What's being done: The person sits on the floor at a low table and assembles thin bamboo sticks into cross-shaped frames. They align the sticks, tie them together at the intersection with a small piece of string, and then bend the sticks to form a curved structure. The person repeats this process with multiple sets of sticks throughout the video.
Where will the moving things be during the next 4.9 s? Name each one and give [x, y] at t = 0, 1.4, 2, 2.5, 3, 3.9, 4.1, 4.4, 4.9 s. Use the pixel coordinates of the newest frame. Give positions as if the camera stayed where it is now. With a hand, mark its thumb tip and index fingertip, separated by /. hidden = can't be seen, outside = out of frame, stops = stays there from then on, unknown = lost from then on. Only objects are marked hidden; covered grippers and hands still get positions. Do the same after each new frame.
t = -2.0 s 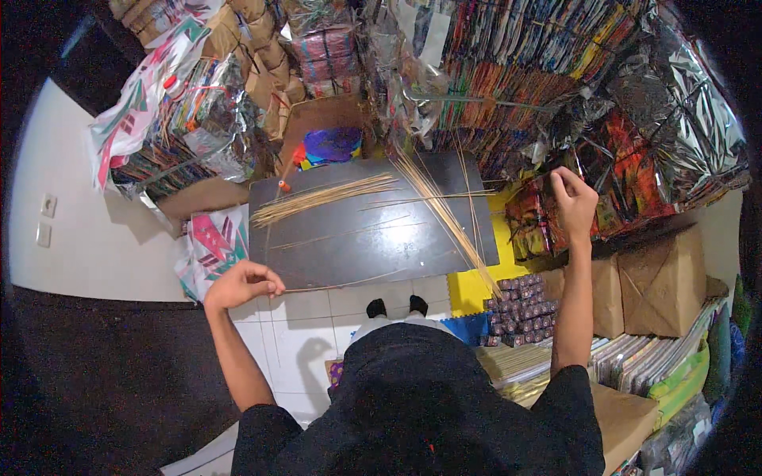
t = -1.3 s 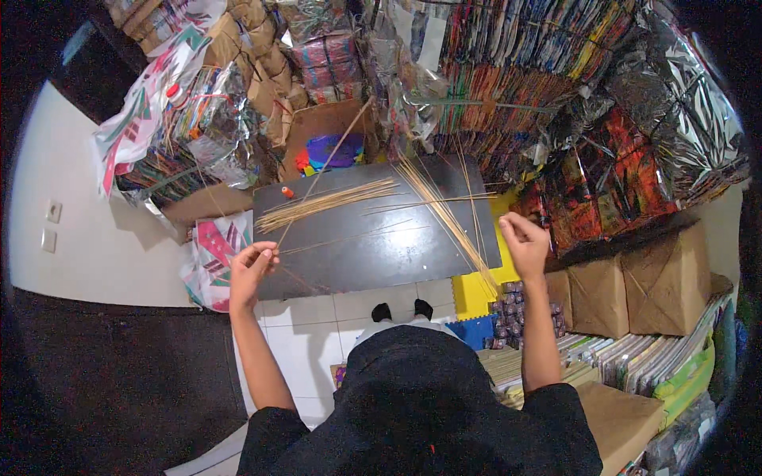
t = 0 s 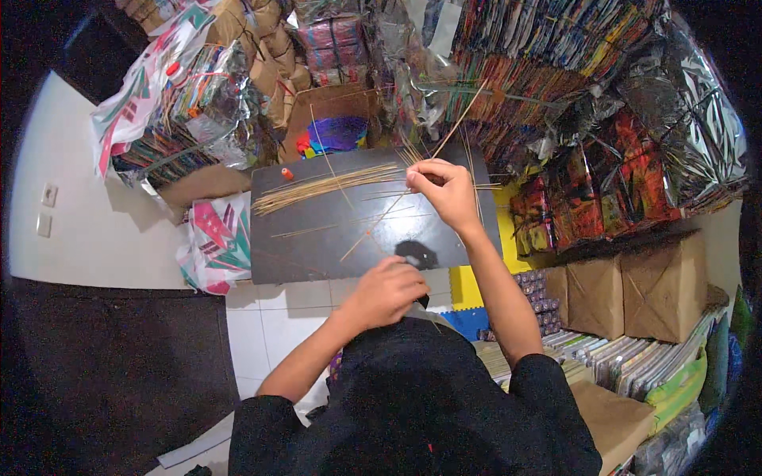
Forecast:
cross-shaped bamboo stick frame: [369, 231] [358, 271] [360, 279] stops
left hand: [412, 299]/[421, 291] [429, 321]/[431, 316] [440, 296]/[444, 293] [439, 268]/[441, 265] [441, 263]/[444, 256] stops
right hand: [412, 176]/[411, 174] [465, 249]/[464, 247] [454, 256]/[454, 254] [452, 260]/[453, 256] [451, 265]/[452, 259] stops

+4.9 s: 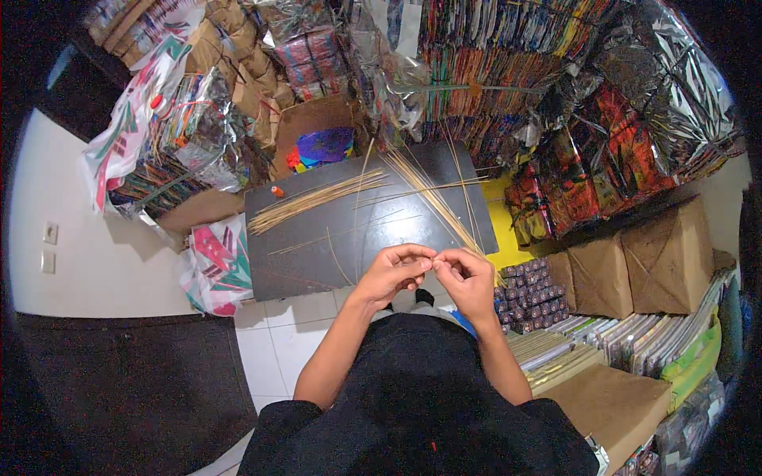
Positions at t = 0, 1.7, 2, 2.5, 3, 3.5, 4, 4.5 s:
left hand: [427, 263]/[432, 256] [427, 266]/[429, 262] [429, 267]/[430, 266] [429, 275]/[430, 275] [423, 270]/[424, 271] [422, 284]/[423, 283] [418, 279]/[418, 276] [416, 276]/[419, 274]
right hand: [438, 265]/[439, 258] [439, 269]/[441, 262] [439, 271]/[443, 264] [438, 267]/[439, 260] [433, 275]/[431, 274] [431, 279]/[429, 268] [425, 274]/[423, 276] [425, 276]/[424, 278]

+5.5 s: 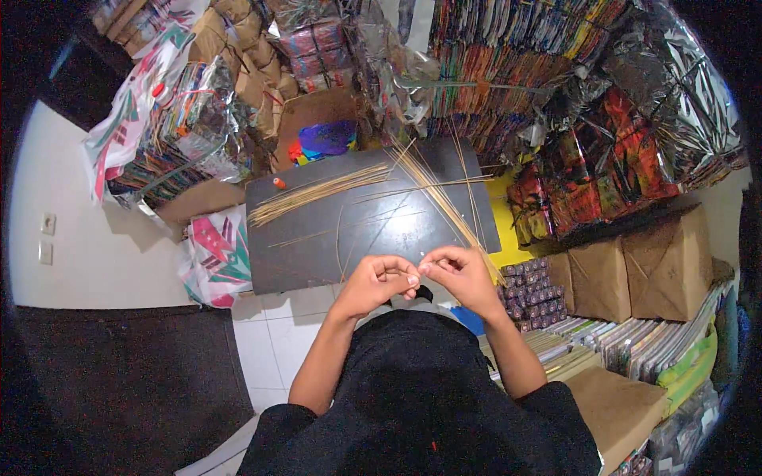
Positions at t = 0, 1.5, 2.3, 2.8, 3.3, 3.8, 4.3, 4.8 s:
cross-shaped bamboo stick frame: [342, 274] [350, 271] [348, 273] [347, 273] [350, 272] [348, 270] [338, 266] [326, 261]
left hand: [415, 280]/[417, 278] [416, 263]/[419, 259] [417, 258]/[419, 254] [419, 259]/[421, 253] [422, 259]/[425, 253] [420, 256]/[422, 251] [419, 263]/[421, 254] [419, 272]/[424, 263]
right hand: [424, 271]/[424, 266] [435, 269]/[432, 271] [430, 261]/[426, 266] [430, 257]/[424, 261] [433, 251]/[429, 254] [432, 251]/[424, 254] [429, 261]/[424, 263] [429, 265]/[425, 270]

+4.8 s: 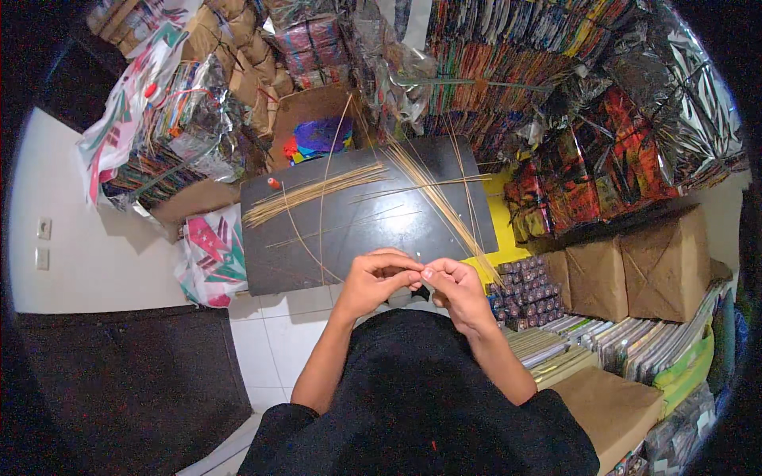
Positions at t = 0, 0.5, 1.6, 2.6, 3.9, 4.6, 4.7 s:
cross-shaped bamboo stick frame: [321, 265] [328, 270] [338, 270] [341, 271] [345, 276] stops

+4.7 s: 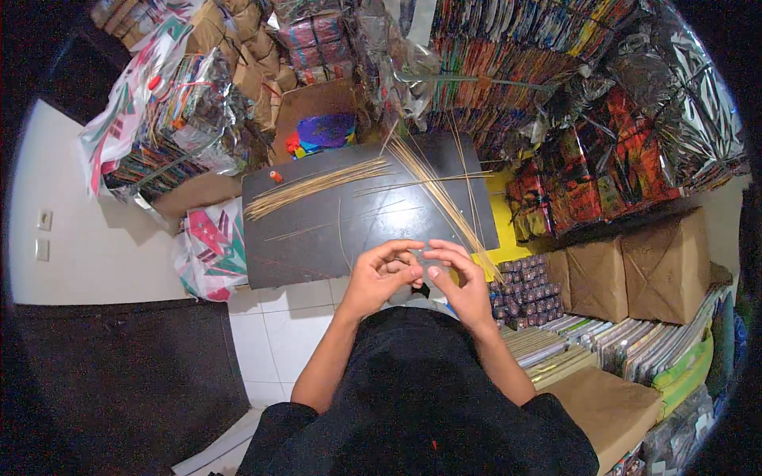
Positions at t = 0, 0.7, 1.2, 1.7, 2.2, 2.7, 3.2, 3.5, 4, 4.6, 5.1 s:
cross-shaped bamboo stick frame: [351, 268] [356, 250] [365, 273] [372, 262] [396, 268] [407, 279] [405, 290] [402, 293] stops
left hand: [418, 269]/[420, 248] [353, 245]/[355, 239] [342, 267]/[345, 264] [343, 258]/[340, 253] [360, 266]/[360, 263] [332, 265]/[303, 249] [330, 279]/[296, 254] [327, 286]/[298, 251] [324, 288]/[302, 247] [329, 285]/[311, 243] [332, 282]/[311, 238]
right hand: [431, 269]/[429, 257] [442, 252]/[439, 252] [470, 236]/[467, 237] [496, 229]/[496, 218] [462, 246]/[480, 223] [474, 247]/[502, 224] [468, 253]/[490, 219] [462, 250]/[478, 212] [457, 253]/[463, 210] [453, 251]/[451, 207] [448, 254]/[449, 203]

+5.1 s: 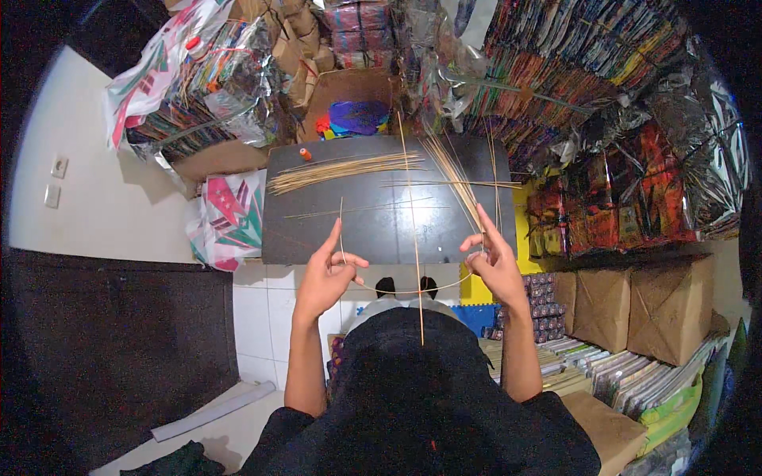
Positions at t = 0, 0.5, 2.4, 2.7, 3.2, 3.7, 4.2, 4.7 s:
cross-shaped bamboo stick frame: [419, 290] [420, 288] [416, 288] [417, 289] [421, 268] [427, 258] stops
left hand: [352, 269]/[337, 221] [363, 275]/[336, 216] [361, 274]/[343, 207] [361, 274]/[345, 207] [359, 256]/[315, 232] [364, 251]/[325, 230] [348, 249]/[318, 235] [375, 249]/[366, 225]
right hand: [472, 259]/[480, 208] [468, 261]/[481, 205] [464, 266]/[471, 202] [464, 265]/[472, 202] [471, 248]/[511, 217] [436, 263]/[442, 240] [436, 263]/[436, 248] [429, 268]/[429, 250]

